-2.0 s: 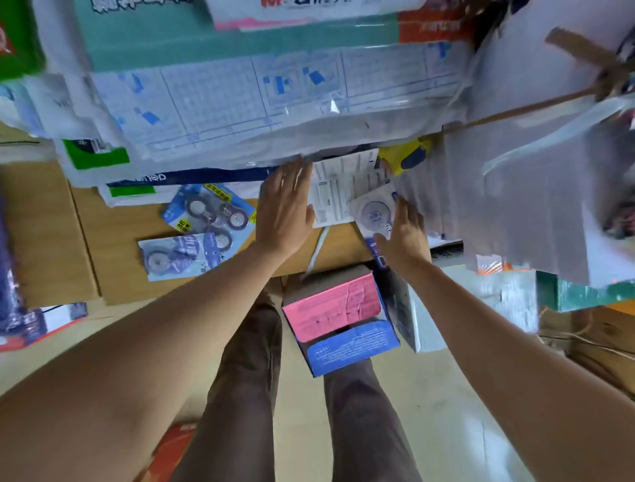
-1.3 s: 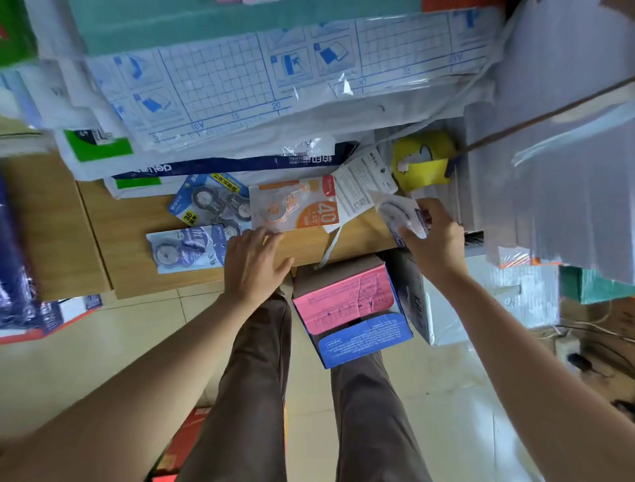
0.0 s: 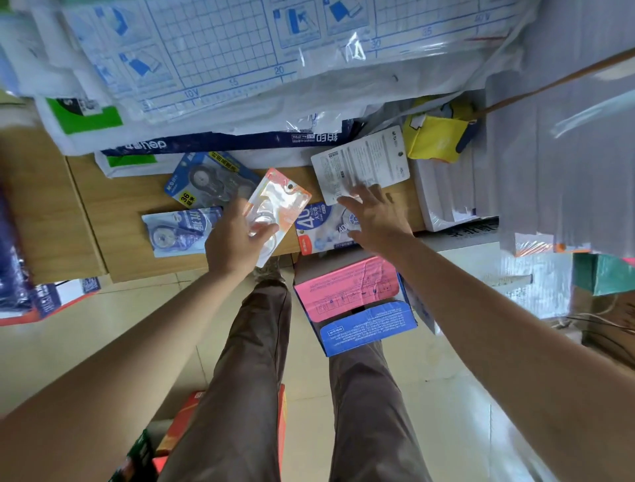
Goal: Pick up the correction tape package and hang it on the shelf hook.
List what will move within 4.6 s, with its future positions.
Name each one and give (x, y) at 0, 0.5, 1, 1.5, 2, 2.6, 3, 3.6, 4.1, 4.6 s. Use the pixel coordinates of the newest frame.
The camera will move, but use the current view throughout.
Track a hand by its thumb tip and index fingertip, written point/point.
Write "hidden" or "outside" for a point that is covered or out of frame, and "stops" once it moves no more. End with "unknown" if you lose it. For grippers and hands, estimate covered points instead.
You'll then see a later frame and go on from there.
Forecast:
blue-and-white 40m correction tape pack: (327, 228) (318, 226) (334, 261) hidden hidden hidden hidden hidden hidden hidden
orange 40m correction tape pack: (275, 212) (241, 231) (191, 254) hidden hidden hidden hidden hidden hidden hidden
left hand: (276, 224)/(246, 212) (241, 242)/(220, 245) (201, 265)/(184, 255) unknown
right hand: (351, 234)/(343, 199) (357, 243)/(342, 217) (350, 280)/(358, 248) unknown

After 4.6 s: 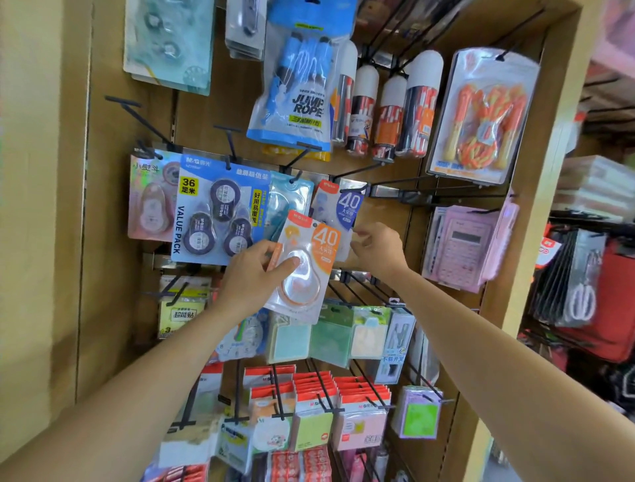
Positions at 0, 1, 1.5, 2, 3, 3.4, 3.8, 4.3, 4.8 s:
orange 40m correction tape pack: (304, 266) (387, 234) (375, 227) (374, 233) (336, 226) stops
left hand: (298, 257)/(285, 261) (308, 310)/(305, 299) (306, 313)/(304, 301) (305, 312)/(305, 299) (302, 315)/(305, 299) (296, 330)/(301, 297) outside outside outside
right hand: (353, 242)/(356, 230) (389, 245)/(395, 234) (380, 231)/(382, 223) (385, 238)/(385, 229) (348, 249)/(359, 243) (372, 331)/(363, 313) outside outside outside

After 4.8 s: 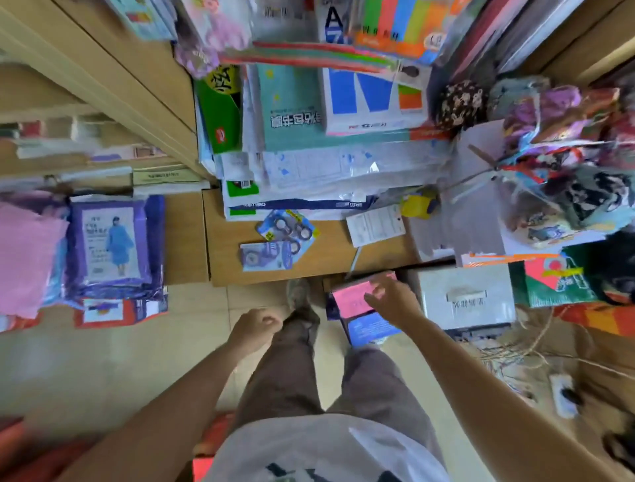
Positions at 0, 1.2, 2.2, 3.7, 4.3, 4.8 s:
blue-and-white 40m correction tape pack: (375, 226) (369, 221) (364, 276) hidden hidden hidden
lavender 30m correction tape pack: (266, 255) (274, 255) (322, 271) hidden hidden hidden
left hand: (283, 325)/(283, 328) (271, 266)/(258, 257) (329, 276)/(326, 271) unknown
right hand: (366, 297)/(369, 288) (367, 240)/(371, 227) (387, 296)/(383, 298) unknown

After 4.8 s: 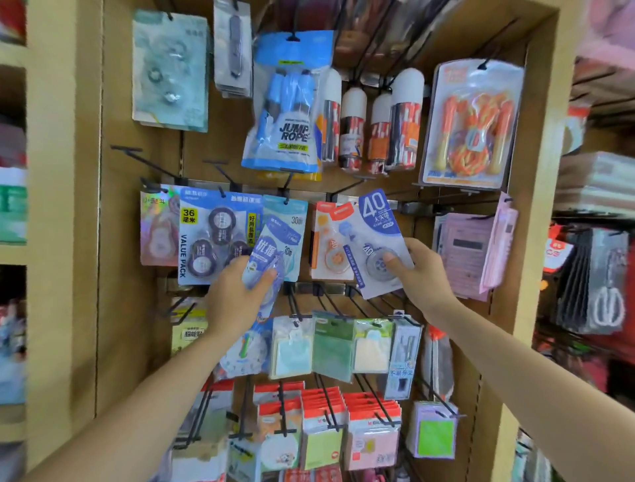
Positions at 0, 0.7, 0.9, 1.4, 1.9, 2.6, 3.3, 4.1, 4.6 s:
blue-and-white 40m correction tape pack: (370, 244) (353, 245) (350, 243) (346, 243) (342, 242) (343, 243) (344, 242) (338, 246) hidden
lavender 30m correction tape pack: (271, 260) (272, 261) (271, 261) (272, 261) (281, 235) (285, 241) (284, 238) (282, 246) hidden
left hand: (272, 268)/(264, 265) (271, 274)/(255, 276) (272, 274)/(257, 274) (274, 273)/(257, 271) (279, 237)/(276, 238) (280, 238)/(278, 243) (291, 270)/(291, 228) (290, 371)/(290, 343) outside
right hand: (384, 250)/(388, 242) (363, 255)/(366, 259) (357, 254)/(361, 258) (350, 263)/(359, 270) (349, 267)/(359, 273) (351, 269)/(360, 270) (353, 269)/(360, 272) (366, 286)/(370, 273) outside

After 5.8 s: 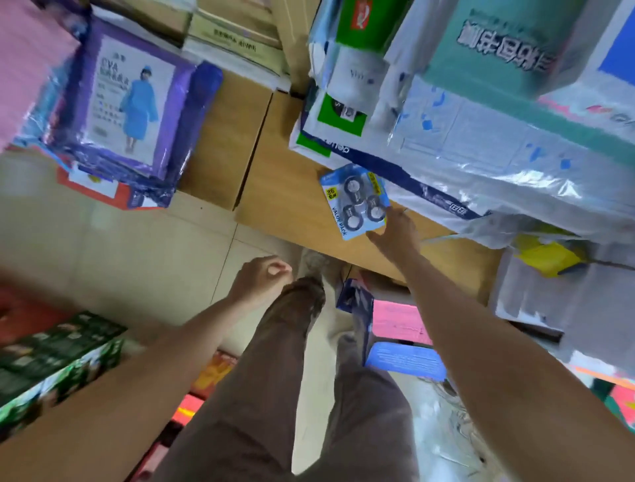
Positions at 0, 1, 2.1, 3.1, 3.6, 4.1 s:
blue three-piece correction tape value pack: (355, 200) (342, 220) hidden hidden hidden hidden
left hand: (290, 273)/(293, 276) (268, 319)/(270, 317) unknown
right hand: (368, 234)/(382, 213) (368, 239)/(368, 208) unknown

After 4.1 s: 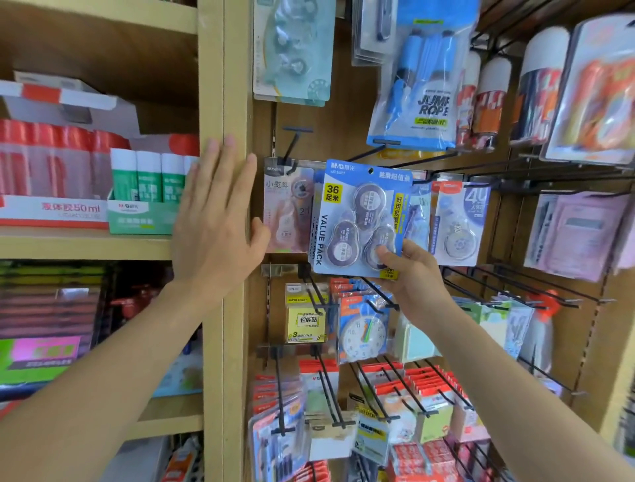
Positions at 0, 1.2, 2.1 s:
left hand: (252, 211)/(240, 151) (244, 213)/(241, 155) (353, 215)/(358, 195)
right hand: (376, 252)/(374, 245) (324, 250)/(347, 199) (420, 219)/(422, 183)

